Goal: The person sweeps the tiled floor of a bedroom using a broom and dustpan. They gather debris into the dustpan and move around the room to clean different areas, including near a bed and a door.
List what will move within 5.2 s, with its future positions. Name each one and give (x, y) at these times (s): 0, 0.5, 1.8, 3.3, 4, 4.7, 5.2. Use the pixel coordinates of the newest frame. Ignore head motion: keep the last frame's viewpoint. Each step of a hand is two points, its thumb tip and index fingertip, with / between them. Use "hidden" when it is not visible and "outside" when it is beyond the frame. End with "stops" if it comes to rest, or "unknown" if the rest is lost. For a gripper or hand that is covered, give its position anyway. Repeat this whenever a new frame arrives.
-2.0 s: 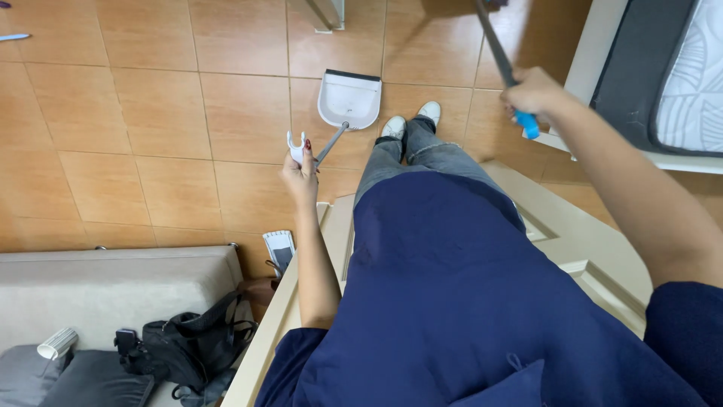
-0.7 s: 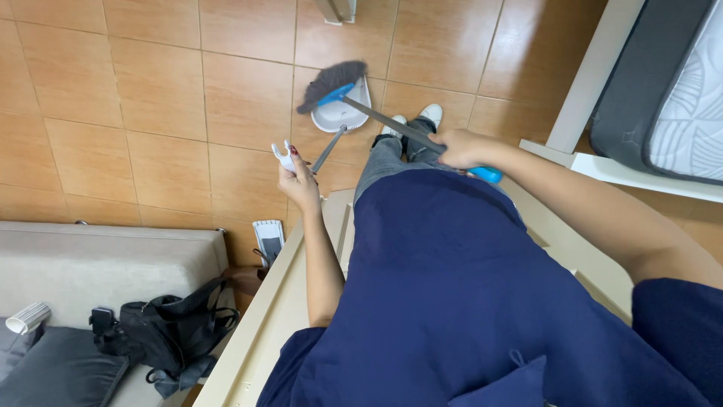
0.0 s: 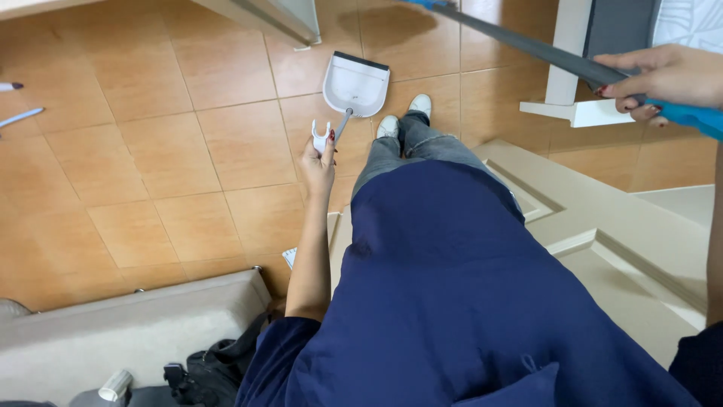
gray and blue broom: (531, 47) (542, 55) (639, 46) (466, 87) (450, 48) outside (498, 59)
white long-handled dustpan: (352, 95) (413, 44) outside (577, 54) (584, 44) (594, 23) (622, 11)
left hand: (331, 135)/(331, 142) (389, 62)/(381, 71) outside (601, 23)/(603, 20) (634, 16)/(630, 12) (646, 7)/(640, 5) outside
right hand: (608, 98)/(596, 61) (546, 116)/(550, 88) (618, 151)/(617, 135) (444, 32)/(442, 36) outside outside outside/(475, 10)

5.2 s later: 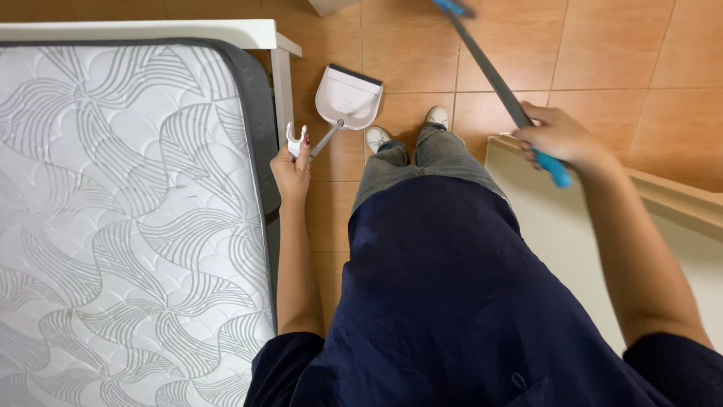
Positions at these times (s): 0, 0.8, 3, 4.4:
gray and blue broom: (490, 72) (391, 137) (307, 139) (319, 146)
white long-handled dustpan: (346, 105) (321, 123) (287, 134) (294, 131)
beige paneled door: (332, 6) (332, 6) outside (526, 49)
left hand: (308, 140)/(310, 145) (288, 152)/(295, 162) outside (269, 144)/(287, 156)
right hand: (516, 137)/(506, 121) (454, 188)/(432, 162) (330, 195)/(328, 170) (346, 212)/(348, 189)

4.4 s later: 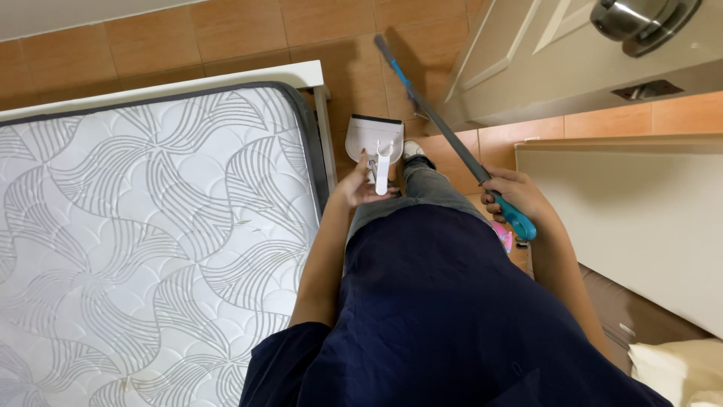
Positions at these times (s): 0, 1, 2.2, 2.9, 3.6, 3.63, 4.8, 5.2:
gray and blue broom: (443, 129) outside outside outside outside outside outside outside
white long-handled dustpan: (375, 145) (387, 65) (352, 39) (368, 18) (382, 20) (383, 21) (365, 21) (370, 21)
left hand: (365, 153)/(372, 168) (386, 127)/(391, 131) (354, 49)/(365, 61) (407, 28)/(401, 35) (408, 46)/(402, 44) (406, 47)/(401, 45) (394, 38)/(391, 40) (391, 36)/(389, 38)
right hand: (484, 185)/(473, 167) (457, 40)/(458, 40) outside outside outside outside outside outside

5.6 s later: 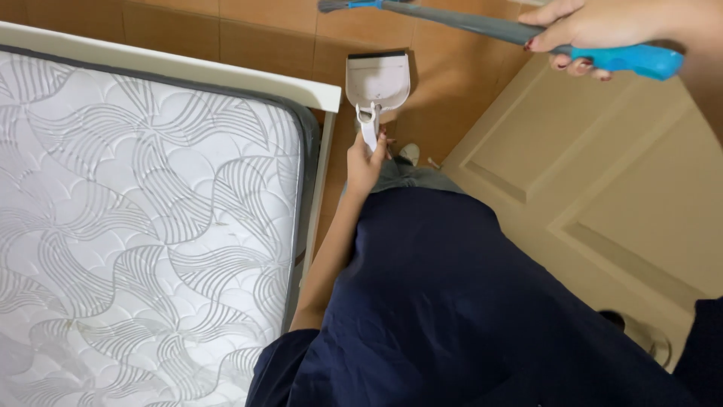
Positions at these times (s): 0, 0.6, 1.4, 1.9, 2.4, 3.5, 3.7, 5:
gray and blue broom: (469, 23) outside outside outside outside outside (520, 48) outside
white long-handled dustpan: (376, 88) (331, 37) (361, 20) (381, 30) (397, 43) (472, 65) (502, 79) (522, 90)
left hand: (384, 137)/(385, 132) (363, 88)/(363, 89) (420, 27)/(412, 29) (431, 9)/(423, 13) (440, 10)/(431, 12) (525, 44)/(514, 48) (544, 77)/(537, 77) (553, 82)/(545, 83)
right hand: (532, 53)/(514, 29) outside outside outside outside outside outside outside

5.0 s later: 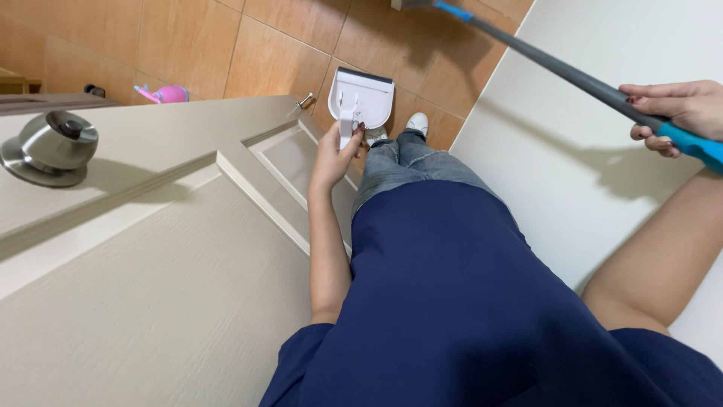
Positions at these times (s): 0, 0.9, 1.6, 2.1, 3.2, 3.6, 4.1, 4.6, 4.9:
gray and blue broom: (548, 62) (483, 136) (515, 165) (487, 164) (520, 114) (598, 85) outside outside outside
white long-handled dustpan: (360, 104) (389, 74) (430, 78) (440, 87) (500, 47) (510, 42) outside outside outside
left hand: (360, 131)/(361, 128) (381, 89)/(382, 85) (415, 107)/(416, 103) (429, 113)/(425, 111) (484, 73)/(481, 73) (480, 64)/(480, 62) (483, 29)/(482, 29) outside outside
right hand: (637, 105)/(616, 94) (543, 207)/(530, 184) (521, 246)/(523, 226) (510, 235)/(503, 215) (538, 194)/(532, 174) (600, 181)/(598, 154) (644, 5)/outside (545, 10)/outside (628, 3)/outside

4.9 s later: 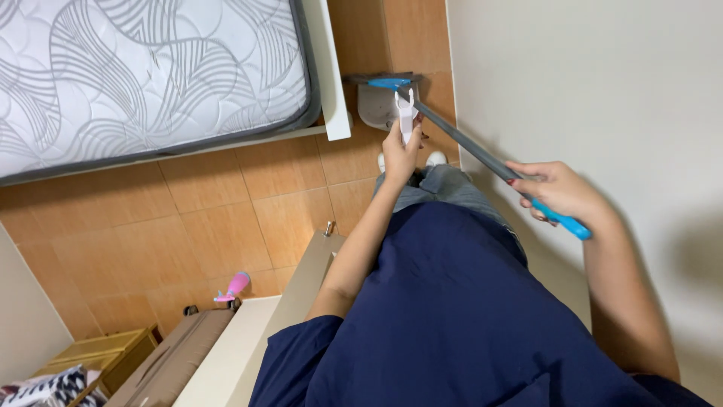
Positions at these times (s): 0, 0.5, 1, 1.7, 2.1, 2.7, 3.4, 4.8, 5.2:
gray and blue broom: (454, 133) (483, 23) (467, 104) (430, 3) (431, 78) outside outside outside outside
white long-handled dustpan: (390, 107) (395, 95) (398, 86) (384, 80) (382, 62) (399, 16) outside outside outside
left hand: (418, 125)/(417, 117) (423, 116)/(422, 111) (425, 108)/(424, 107) (402, 112)/(404, 113) (403, 87)/(404, 90) (398, 52)/(397, 51) outside outside outside
right hand: (512, 185)/(500, 165) (509, 65)/(504, 51) (524, 146)/(511, 131) (454, 47)/(448, 24) (499, 124)/(482, 102) (552, 22)/outside outside outside outside

